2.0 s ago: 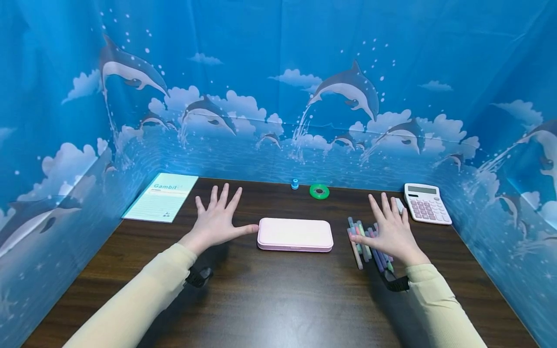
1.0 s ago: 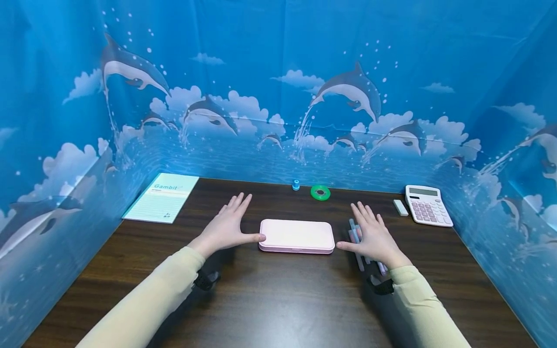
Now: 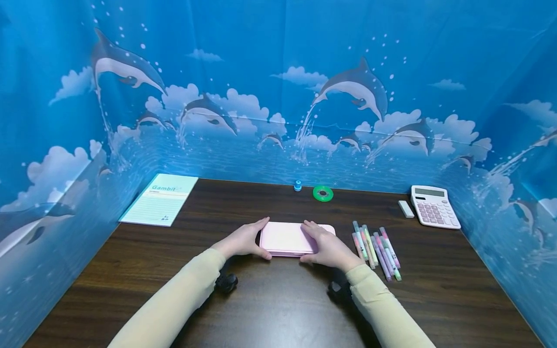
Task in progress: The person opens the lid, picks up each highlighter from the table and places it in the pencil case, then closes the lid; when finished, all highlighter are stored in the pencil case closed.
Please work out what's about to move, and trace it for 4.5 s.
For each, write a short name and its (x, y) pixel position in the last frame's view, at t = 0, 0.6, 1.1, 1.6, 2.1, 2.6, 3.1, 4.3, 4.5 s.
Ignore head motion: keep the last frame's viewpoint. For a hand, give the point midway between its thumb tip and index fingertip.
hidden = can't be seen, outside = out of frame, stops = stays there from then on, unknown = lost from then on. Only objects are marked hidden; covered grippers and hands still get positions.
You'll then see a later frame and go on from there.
right hand: (294, 242) (292, 242) (292, 243) (295, 249) (295, 253) (295, 254) (296, 254) (296, 249) (298, 244)

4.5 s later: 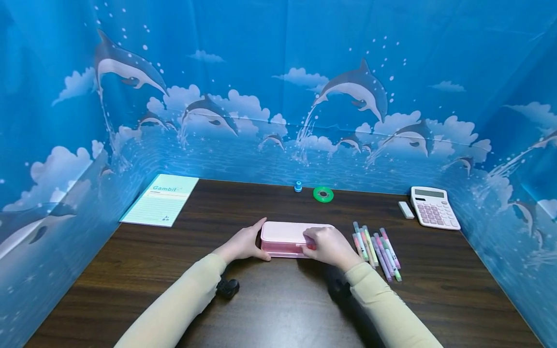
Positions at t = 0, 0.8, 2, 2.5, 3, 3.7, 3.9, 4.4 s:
right hand: (298, 245) (319, 220) (327, 203) (326, 203) (337, 208) (379, 238) (387, 248) (392, 252)

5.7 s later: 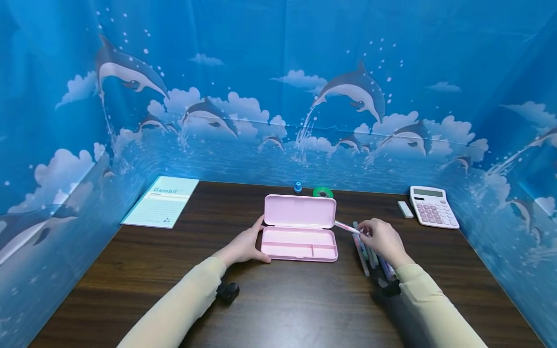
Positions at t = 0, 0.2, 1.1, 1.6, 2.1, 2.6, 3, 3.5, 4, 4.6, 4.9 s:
pink highlighter: (354, 231) (342, 230) (302, 233) stops
right hand: (353, 234) (341, 233) (302, 235) (306, 231) (323, 230) (351, 236) (376, 244) (387, 255) (388, 258) (392, 258) (390, 252)

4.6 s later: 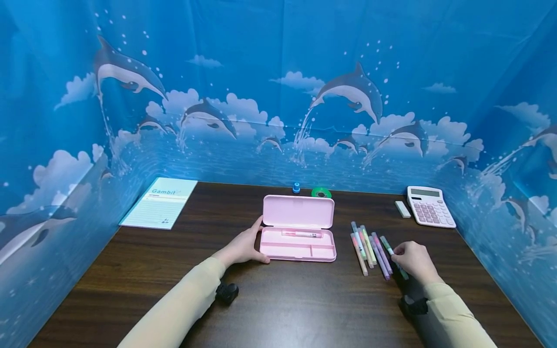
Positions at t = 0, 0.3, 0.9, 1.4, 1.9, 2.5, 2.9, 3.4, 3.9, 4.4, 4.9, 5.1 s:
green highlighter: (394, 257) (393, 250) (366, 236) (337, 236) (313, 236) (304, 241) stops
right hand: (390, 258) (388, 252) (362, 239) (330, 236) (306, 236) (299, 235) (310, 232) (337, 235) (368, 243) (379, 255) (384, 255) (384, 255)

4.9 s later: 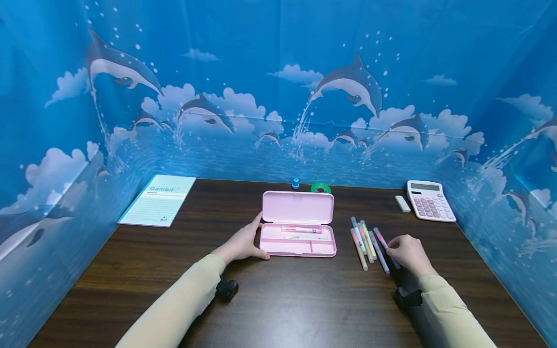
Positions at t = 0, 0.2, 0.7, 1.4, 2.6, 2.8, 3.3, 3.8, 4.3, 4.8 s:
pinkish-purple highlighter: (386, 247) (388, 247) (382, 239) (352, 232) (304, 233) stops
right hand: (384, 251) (384, 250) (378, 243) (351, 235) (302, 233) (305, 230) (321, 228) (353, 235) (374, 251) (379, 255)

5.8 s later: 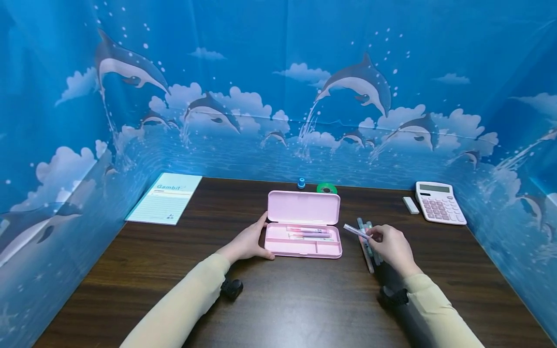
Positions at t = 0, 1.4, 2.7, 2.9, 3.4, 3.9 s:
lavender highlighter: (364, 236) (308, 229) stops
right hand: (363, 239) (306, 232) (369, 239) (371, 243) (376, 246) (382, 247)

